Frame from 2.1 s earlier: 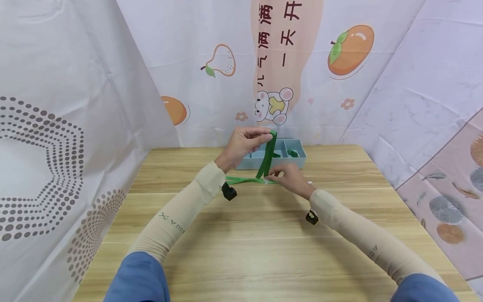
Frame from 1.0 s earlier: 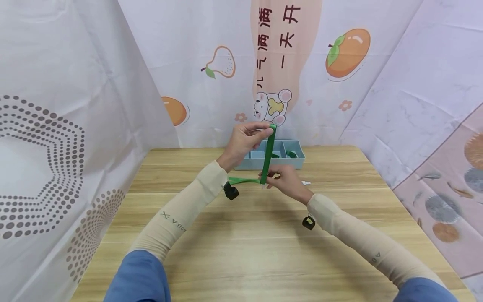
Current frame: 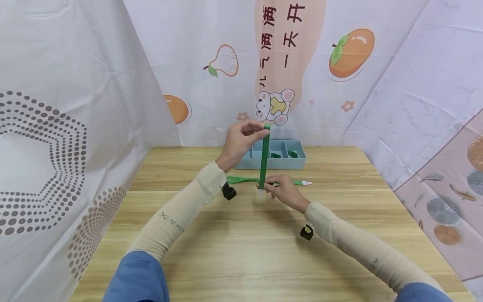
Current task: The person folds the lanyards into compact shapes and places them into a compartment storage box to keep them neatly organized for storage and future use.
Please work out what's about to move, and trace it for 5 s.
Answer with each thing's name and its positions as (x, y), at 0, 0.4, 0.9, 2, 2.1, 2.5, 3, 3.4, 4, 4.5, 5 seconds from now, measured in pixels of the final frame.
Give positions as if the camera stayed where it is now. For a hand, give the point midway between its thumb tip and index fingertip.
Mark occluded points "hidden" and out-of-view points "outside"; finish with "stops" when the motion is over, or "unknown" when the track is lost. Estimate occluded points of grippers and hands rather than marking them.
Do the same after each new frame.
green lanyard with white clip: (264, 157) (266, 156) (269, 156) (274, 158) (274, 157) (275, 152) stops
left hand: (266, 129) (269, 130) (272, 133) (267, 152) (267, 155) (266, 160) (271, 158) (273, 157) (275, 160) (273, 162) (272, 163)
right hand: (258, 187) (264, 178) (268, 160) (274, 147) (275, 145) (278, 140) (278, 135) (276, 136) (274, 136) (274, 134) (277, 132)

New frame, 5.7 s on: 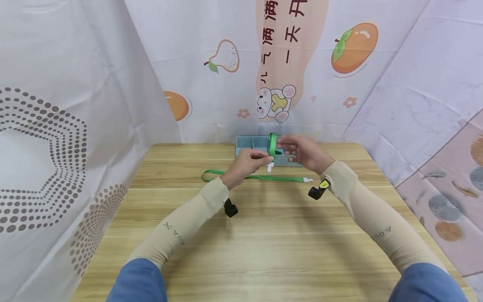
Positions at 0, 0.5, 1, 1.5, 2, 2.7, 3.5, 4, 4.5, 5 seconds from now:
green lanyard with white clip: (272, 148) (273, 153) (275, 152) (275, 158) (274, 159) (274, 159) (269, 154) (267, 158) stops
left hand: (272, 159) (273, 161) (273, 163) (273, 162) (271, 163) (271, 159) (268, 157) (265, 162) (263, 165) (248, 158)
right hand: (278, 139) (272, 152) (274, 150) (277, 153) (276, 157) (276, 157) (270, 156) (267, 162) stops

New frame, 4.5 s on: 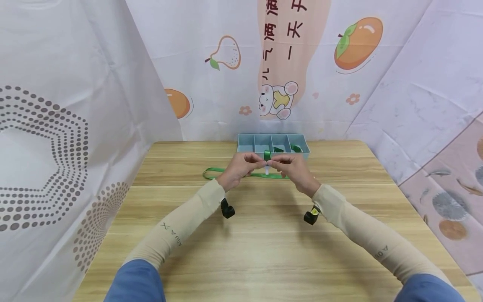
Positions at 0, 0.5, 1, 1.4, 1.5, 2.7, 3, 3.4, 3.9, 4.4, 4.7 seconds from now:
green lanyard with white clip: (267, 158) (270, 159) (270, 162) (270, 165) (271, 166) (268, 151) (267, 146) (263, 142) stops
left hand: (264, 163) (250, 156) (236, 153) stops
right hand: (267, 162) (270, 164) (270, 167) (270, 170) (270, 170) (269, 156) (266, 151) (263, 146) stops

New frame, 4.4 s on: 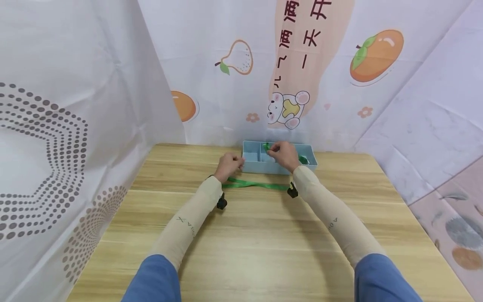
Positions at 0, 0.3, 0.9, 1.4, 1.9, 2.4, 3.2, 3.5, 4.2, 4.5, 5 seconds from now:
green lanyard with white clip: (267, 148) (266, 149) (265, 156) (264, 158) (264, 159) stops
left hand: (242, 162) (242, 162) (242, 162) (242, 162) (242, 162) (242, 162) (242, 163) (242, 162) (240, 182) (238, 191) (231, 186)
right hand: (268, 152) (268, 154) (269, 158) (269, 158) (266, 155) (274, 153) (294, 181) (298, 188) (300, 193) (302, 195) (307, 196)

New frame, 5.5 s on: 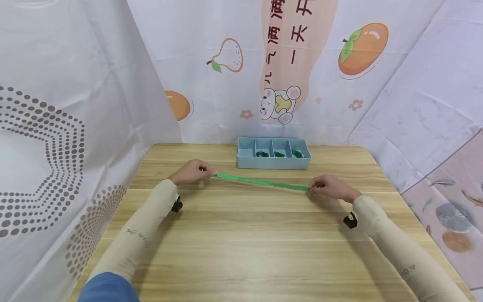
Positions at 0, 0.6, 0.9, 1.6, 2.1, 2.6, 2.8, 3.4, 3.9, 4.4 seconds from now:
green lanyard with white clip: (261, 182) (261, 179) (259, 179) (259, 177) (286, 184) (279, 172) (279, 162) (275, 147) (278, 138) (279, 135)
left hand: (209, 178) (206, 167) (205, 167) (201, 178) (222, 176) (273, 152) (281, 150) (280, 139) (281, 141) (279, 151)
right hand: (310, 193) (314, 191) (314, 191) (315, 175) (307, 144) (290, 129) (286, 121) (283, 102) (286, 86) (289, 77)

